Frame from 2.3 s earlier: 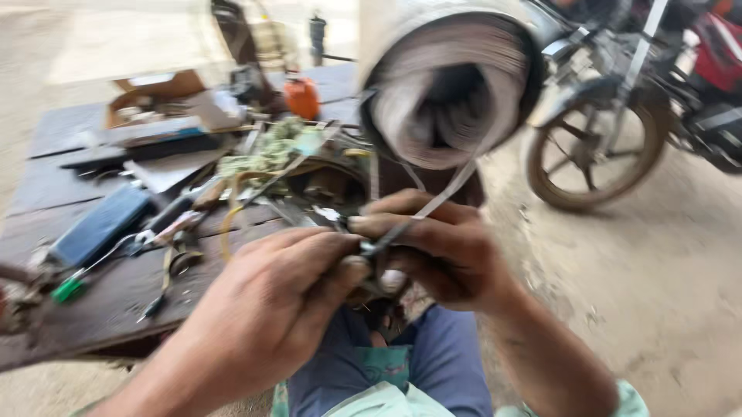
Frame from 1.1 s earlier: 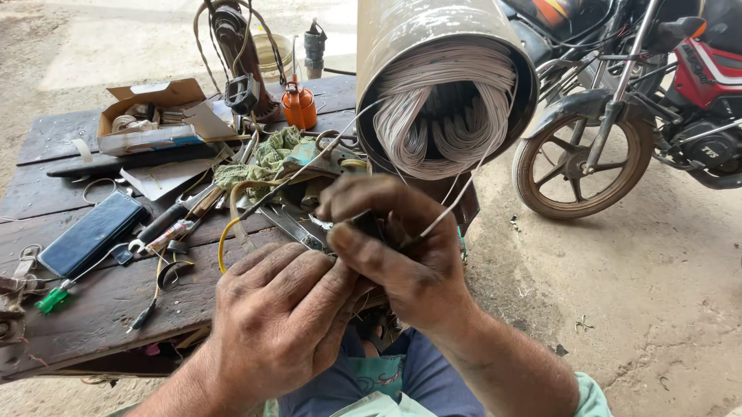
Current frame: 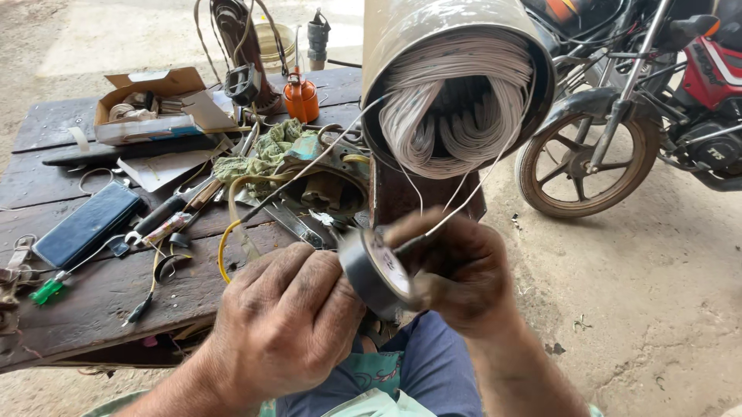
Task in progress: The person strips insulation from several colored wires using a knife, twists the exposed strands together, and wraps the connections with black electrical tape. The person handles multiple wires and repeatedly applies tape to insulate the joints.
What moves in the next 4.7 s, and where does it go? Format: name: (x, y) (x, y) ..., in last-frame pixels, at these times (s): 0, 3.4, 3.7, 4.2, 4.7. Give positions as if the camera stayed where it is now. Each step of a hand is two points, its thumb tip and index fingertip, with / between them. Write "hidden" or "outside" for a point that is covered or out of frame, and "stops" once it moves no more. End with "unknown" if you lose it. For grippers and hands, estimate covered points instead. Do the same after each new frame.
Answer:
black electrical tape roll: (377, 273) (282, 291) (290, 245) (310, 298) (293, 254)
cable with red, yellow and blue wires: (342, 264) (247, 240) (287, 296) (281, 278) (281, 290)
left hand: (356, 296)/(361, 261) (235, 275)/(231, 233) (274, 314)/(280, 280) (272, 295)/(279, 275) (282, 317)/(286, 277)
right hand: (425, 279)/(392, 230) (306, 267)/(285, 251) (297, 264)/(295, 228) (313, 283)/(296, 261) (310, 250)/(310, 205)

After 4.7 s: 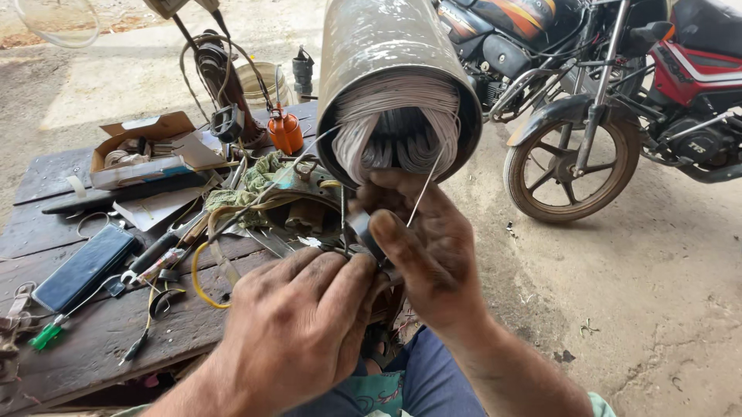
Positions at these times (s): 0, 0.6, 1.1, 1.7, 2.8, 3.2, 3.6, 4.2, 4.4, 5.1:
black electrical tape roll: (369, 235) (412, 276) (387, 253) (353, 210) (376, 260) (361, 294) (413, 298) (386, 239) (364, 268) (391, 309)
cable with red, yellow and blue wires: (365, 269) (359, 248) (352, 265) (266, 294) (280, 295) (293, 310) (285, 312) (299, 281) (314, 306) (305, 310)
left hand: (368, 297)/(370, 254) (340, 264)/(352, 230) (342, 289)/(345, 243) (366, 320)/(366, 264) (365, 263)/(387, 240) (345, 297)/(297, 209) (394, 295)/(384, 255) (369, 278)/(372, 232) (375, 287)/(341, 214) (379, 299)/(392, 284)
right hand: (388, 227)/(378, 188) (421, 228)/(388, 235) (383, 280)/(387, 267) (390, 242)/(386, 191) (386, 253)/(390, 231) (381, 229)/(404, 230) (400, 257)/(388, 245) (408, 239)/(414, 224) (402, 238)/(424, 238) (409, 254)/(391, 246)

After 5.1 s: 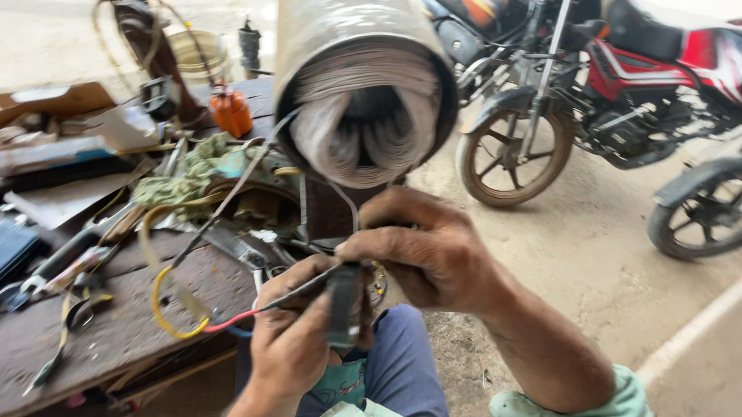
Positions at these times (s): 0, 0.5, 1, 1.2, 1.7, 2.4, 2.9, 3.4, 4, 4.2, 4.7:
black electrical tape roll: (344, 305) (317, 250) (362, 299) (369, 318) (325, 250) (379, 328) (317, 287) (374, 317) (345, 289) (360, 306) (390, 343)
cable with red, yellow and blue wires: (253, 313) (262, 330) (269, 315) (271, 328) (265, 316) (283, 333) (287, 327) (298, 321) (304, 341) (318, 338) (317, 335)
left hand: (331, 295)/(345, 278) (323, 280)/(272, 214) (346, 298)/(350, 261) (350, 312)/(363, 288) (339, 328)/(272, 245) (364, 318)/(364, 290) (320, 318)/(308, 267) (357, 302)/(352, 274) (360, 331)/(309, 259) (361, 317)/(361, 268) (379, 332)/(373, 304)
right hand: (362, 250)/(343, 245) (342, 272)/(364, 255) (364, 270)/(347, 259) (363, 285)/(352, 268) (352, 280)/(375, 263) (371, 292)/(357, 281) (357, 312)/(369, 283) (374, 295)/(357, 281) (372, 308)/(386, 280) (372, 293)/(401, 283) (385, 310)/(370, 299)

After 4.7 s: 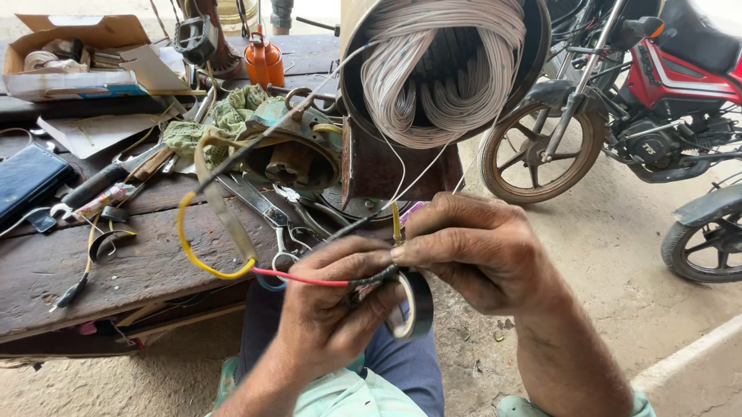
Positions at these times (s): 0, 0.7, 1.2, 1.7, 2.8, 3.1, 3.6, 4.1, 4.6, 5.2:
black electrical tape roll: (409, 303) (388, 274) (426, 260) (355, 278) (401, 279) (412, 308) (383, 270) (399, 325) (384, 257) (393, 339)
cable with red, yellow and blue wires: (336, 284) (388, 255) (371, 245) hidden (362, 295) (348, 282) (332, 283) (338, 302) (339, 285) (351, 300)
left hand: (399, 291)/(396, 263) (392, 310)/(367, 252) (404, 274)/(410, 275) (381, 321)/(342, 230) (383, 299)/(404, 239) (397, 299)/(397, 269) (365, 292)/(371, 233) (380, 310)/(377, 278) (366, 296)/(365, 233) (385, 324)/(392, 301)
right hand: (412, 267)/(399, 252) (428, 212)/(435, 206) unknown

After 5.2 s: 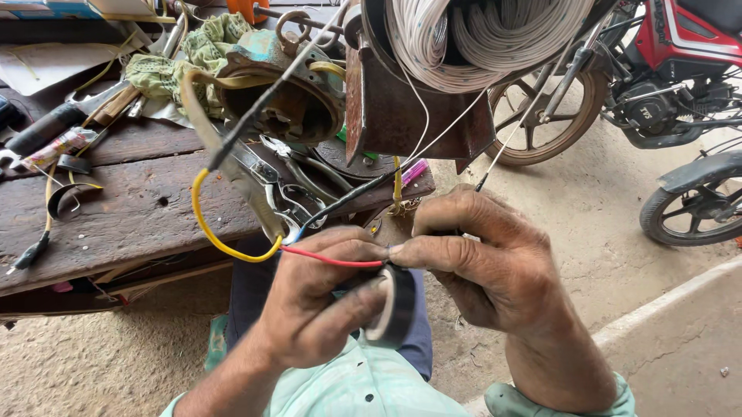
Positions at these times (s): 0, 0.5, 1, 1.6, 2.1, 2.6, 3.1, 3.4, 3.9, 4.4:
black electrical tape roll: (391, 306) (383, 239) (367, 312) (385, 296) (319, 256) (291, 184) (338, 249) (353, 255) (383, 309) (351, 272)
cable with red, yellow and blue wires: (345, 264) (345, 284) (342, 267) (345, 278) (352, 236) (338, 209) (327, 223) (339, 218) (317, 216) (336, 204)
left hand: (383, 290)/(391, 264) (389, 304)/(367, 187) (370, 290)/(385, 284) (388, 339)/(362, 238) (389, 319)/(313, 264) (334, 226)/(286, 200) (322, 242)/(319, 207) (331, 232)/(342, 212) (305, 250)/(302, 224) (293, 228)/(284, 199)
right hand: (407, 261)/(401, 249) (382, 257)/(424, 257) (389, 277)/(388, 253) (400, 274)/(413, 247) (450, 253)/(476, 244) (406, 212)/(416, 179) (349, 245)/(332, 214) (365, 243)/(340, 240) (365, 324)/(346, 310) (325, 270)/(322, 263)

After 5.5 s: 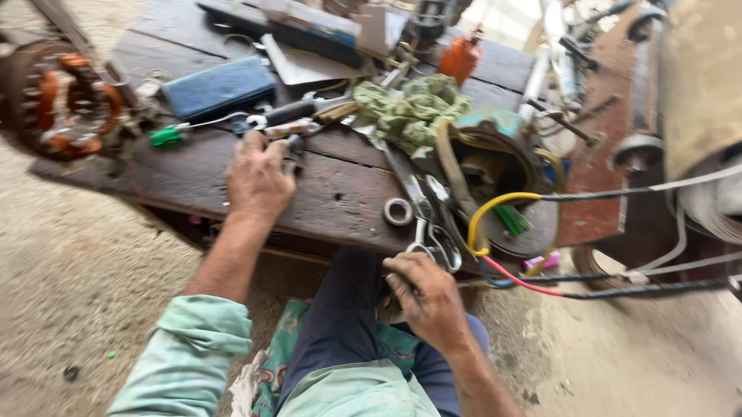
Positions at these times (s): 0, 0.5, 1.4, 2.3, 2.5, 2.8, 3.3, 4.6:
curled tape strip with yellow end: (290, 162) (373, 259) outside outside outside outside outside outside
thin-framed eyeglasses: hidden hidden hidden hidden hidden hidden (338, 277) (365, 288)
left hand: (291, 163)/(285, 148) (367, 255)/(371, 248) outside outside outside outside (324, 254)/(311, 247) outside
right hand: (391, 276)/(390, 259) (431, 329)/(415, 306) outside outside outside outside outside outside

